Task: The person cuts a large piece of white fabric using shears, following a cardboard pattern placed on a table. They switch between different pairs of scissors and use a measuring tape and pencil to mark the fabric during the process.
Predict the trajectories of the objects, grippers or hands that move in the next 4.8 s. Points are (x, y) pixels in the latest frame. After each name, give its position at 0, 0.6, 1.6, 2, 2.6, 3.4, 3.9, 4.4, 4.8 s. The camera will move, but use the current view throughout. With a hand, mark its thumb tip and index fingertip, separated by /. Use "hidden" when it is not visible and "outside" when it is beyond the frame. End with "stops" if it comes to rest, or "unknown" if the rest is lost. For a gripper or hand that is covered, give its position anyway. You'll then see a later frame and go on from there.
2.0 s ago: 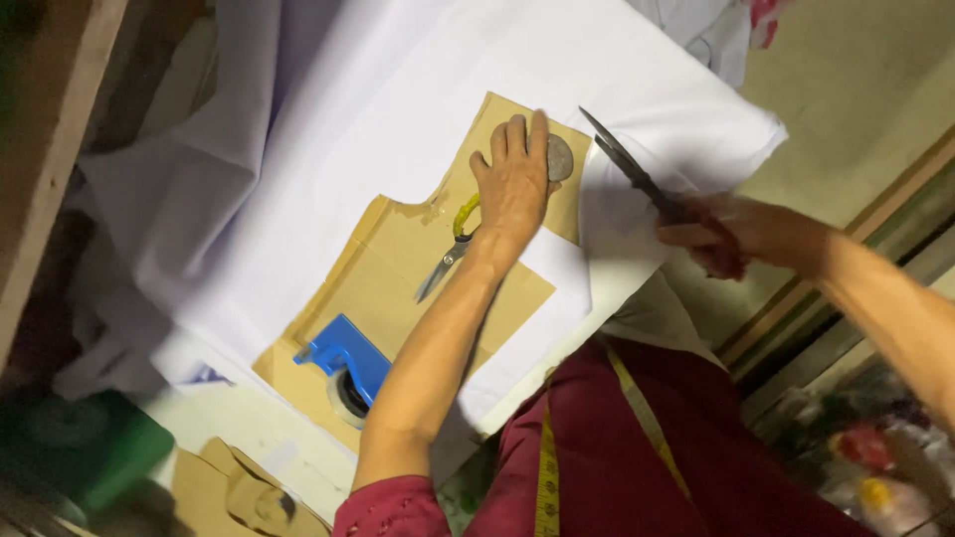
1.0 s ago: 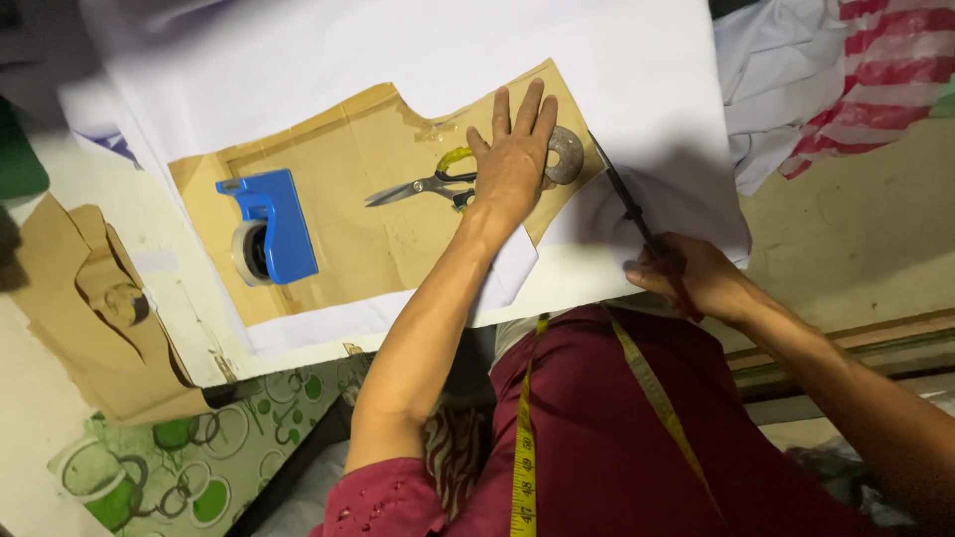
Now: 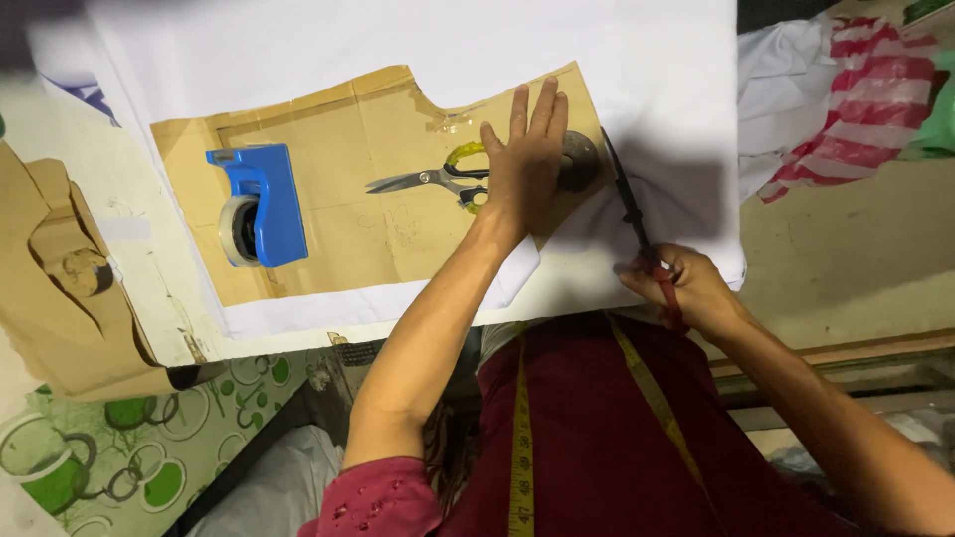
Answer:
red-handled shears: (643, 236) (638, 238) (705, 305) (715, 281) (705, 266) (645, 226) (647, 237) (643, 235) (633, 225)
left hand: (530, 149)/(558, 97) (543, 145)/(562, 98) (562, 172)/(565, 137) (597, 248)/(604, 248) (654, 273)/(682, 248) (570, 131)/(566, 93) stops
right hand: (621, 274)/(648, 279) (630, 286)/(651, 286) (717, 361)/(716, 358) (719, 335)/(706, 323) (699, 304)/(714, 313) (642, 275)/(641, 271) (639, 283)/(637, 282) (636, 284)/(645, 285) (618, 273)/(635, 281)

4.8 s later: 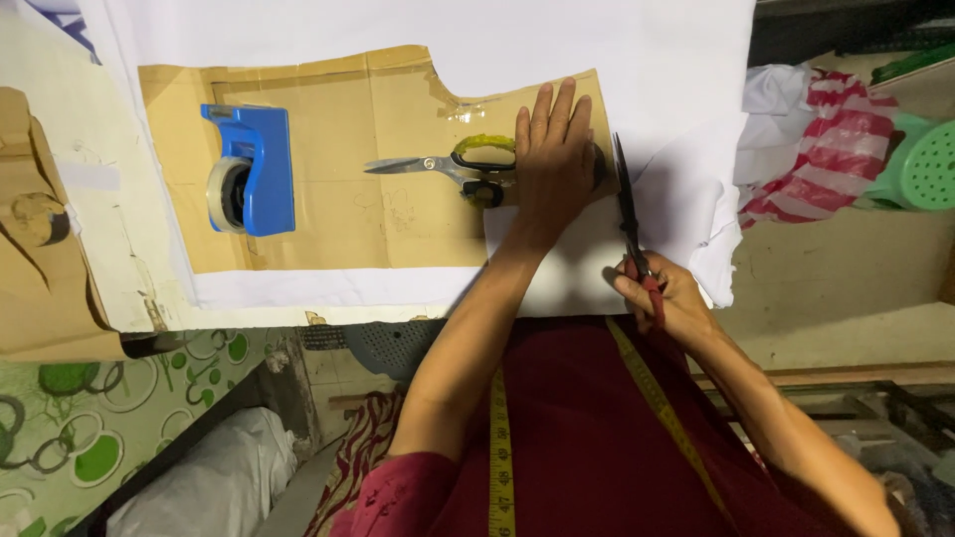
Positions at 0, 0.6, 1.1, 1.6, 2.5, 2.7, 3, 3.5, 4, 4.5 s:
red-handled shears: (633, 236) (630, 234) (630, 221) (626, 208) (618, 194) (617, 182) (618, 181) (617, 161) (614, 150) (615, 147)
right hand: (613, 280)/(628, 291) (611, 285)/(631, 287) (608, 272)/(625, 270) (606, 254)/(624, 255) (594, 243)/(612, 243) (591, 227)/(610, 227) (588, 226)/(611, 229) (589, 206)/(605, 207) (586, 192)/(603, 198) (587, 193)/(603, 194)

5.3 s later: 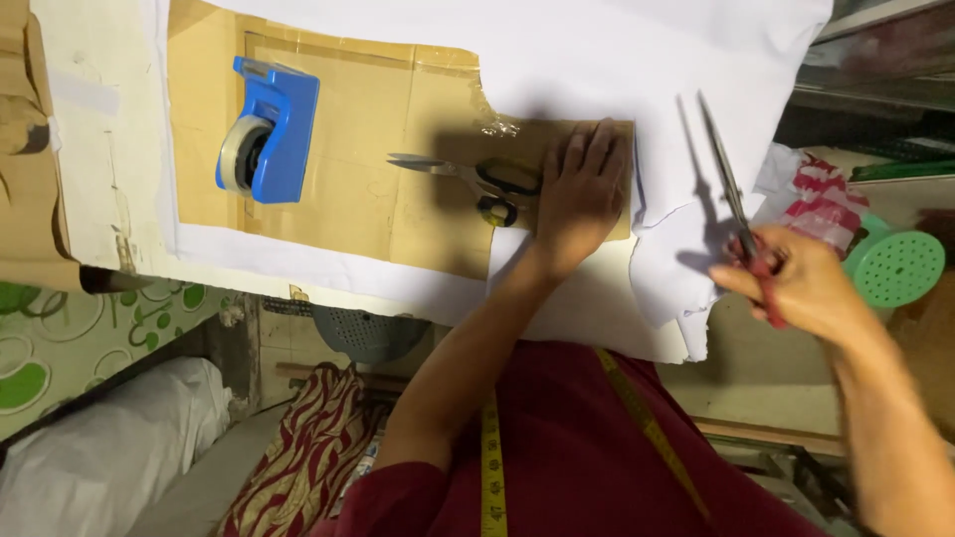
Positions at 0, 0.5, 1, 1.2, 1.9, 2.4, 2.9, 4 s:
red-handled shears: (740, 216) (684, 183) stops
yellow-handled scissors: (466, 173) (466, 173) (467, 187) (464, 181) (682, 230) (700, 213) (705, 140) (696, 114)
left hand: (613, 182)/(623, 136) (626, 194)/(619, 141) (437, 196)/(444, 176) (431, 189)/(438, 175) (597, 185)/(600, 180) (609, 177)/(601, 153) (621, 174)/(603, 142) (620, 192)/(615, 138)
right hand: (716, 276)/(727, 258) (663, 250)/(698, 220) (504, 199)/(497, 201) (506, 189)/(503, 196) (693, 246)/(689, 267) (724, 236)/(709, 250) (740, 155)/(741, 175) (746, 125)/(758, 131)

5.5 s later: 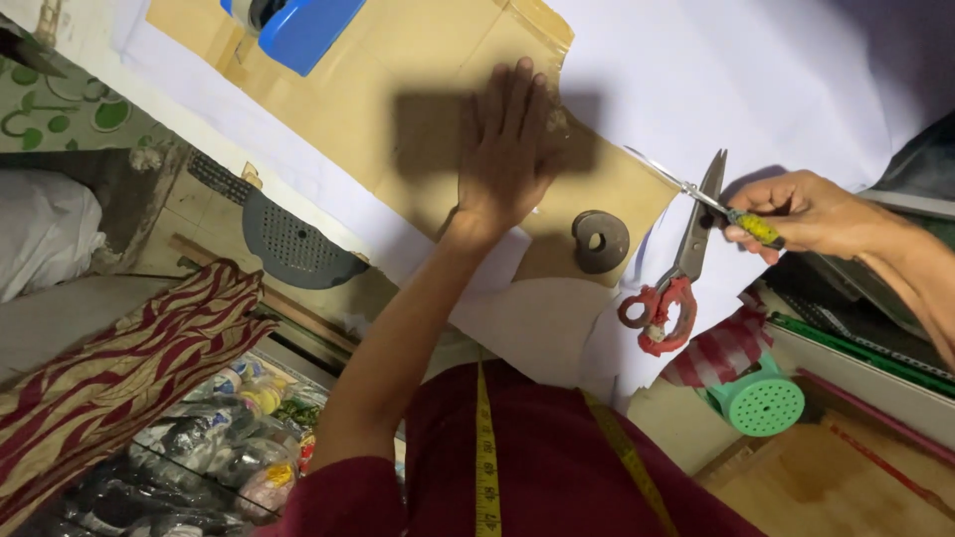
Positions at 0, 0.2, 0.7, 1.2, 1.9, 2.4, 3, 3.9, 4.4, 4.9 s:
yellow-handled scissors: (701, 197) (702, 197) (690, 188) (672, 177) (656, 169) (638, 158) (637, 159) (605, 155) (594, 162) (585, 162)
left hand: (572, 152)/(539, 80) (570, 150)/(540, 79) (562, 153)/(541, 79) (568, 151)/(540, 75) (570, 154)/(535, 74) (570, 152)/(534, 72) (548, 144)/(534, 77) (542, 146)/(532, 76) (522, 82)/(535, 56) (531, 73)/(554, 25)
right hand: (734, 236)/(729, 240) (733, 238)/(729, 245) (719, 227)/(703, 226) (694, 218)/(700, 221) (675, 209)/(677, 211) (652, 199)/(667, 206) (651, 198)/(664, 206) (607, 197)/(634, 202) (589, 199)/(612, 211) (563, 194)/(621, 203)

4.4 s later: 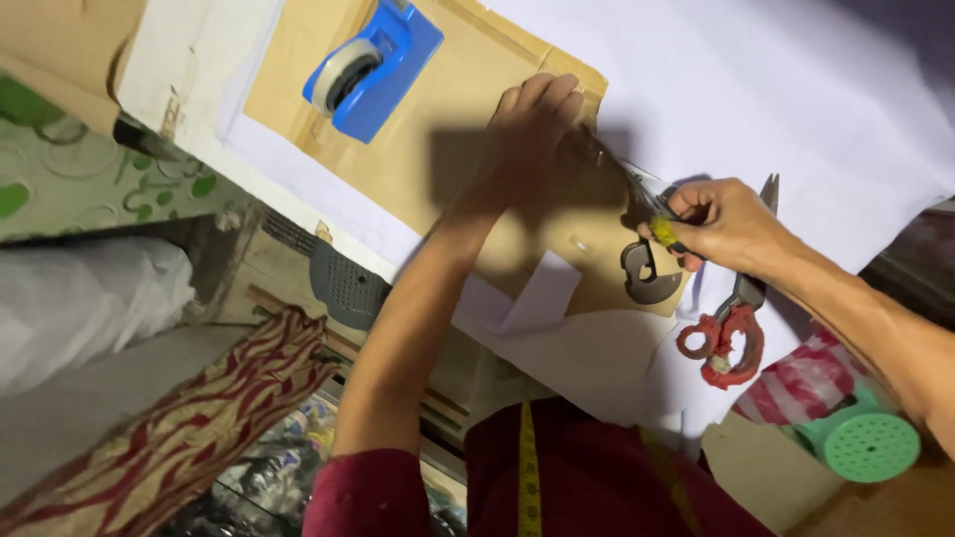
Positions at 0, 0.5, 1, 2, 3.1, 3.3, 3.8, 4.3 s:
yellow-handled scissors: (640, 195) (633, 193) (618, 184) (594, 179) (584, 175) (586, 170) (582, 159) (581, 147)
left hand: (565, 129)/(575, 105) (572, 120)/(590, 77) (568, 115)/(588, 70) (571, 117)/(601, 77) (567, 120)/(599, 80) (562, 121)/(597, 76) (559, 118)/(594, 75) (573, 111)/(605, 70)
right hand: (639, 231)/(663, 241) (613, 228)/(671, 233) (623, 241)/(633, 221) (578, 224)/(571, 234) (547, 204)/(555, 209) (546, 192)/(556, 213) (552, 189)/(551, 206) (547, 169)/(546, 187)

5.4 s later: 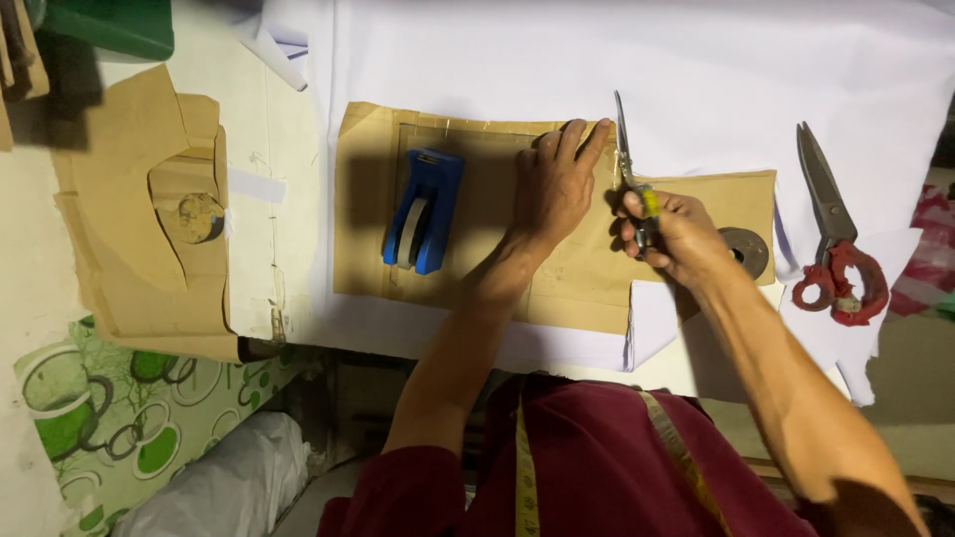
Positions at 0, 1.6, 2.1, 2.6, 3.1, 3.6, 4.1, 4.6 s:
yellow-handled scissors: (628, 176) (675, 124) stops
yellow measuring tape: (524, 470) (524, 470) (656, 388) (576, 256) (591, 240) (616, 242) (537, 275) (527, 257)
left hand: (584, 164)/(607, 124) (357, 145)/(328, 101) (642, 335)/(660, 320) (567, 283)/(595, 267) (576, 268)/(592, 272) (597, 285)/(614, 303) (540, 307)/(560, 312) (540, 303)/(557, 304)
right hand: (622, 194)/(625, 214) (719, 436)/(718, 441) (684, 426)/(718, 436) (720, 374)/(697, 371) outside (758, 38)/outside outside outside

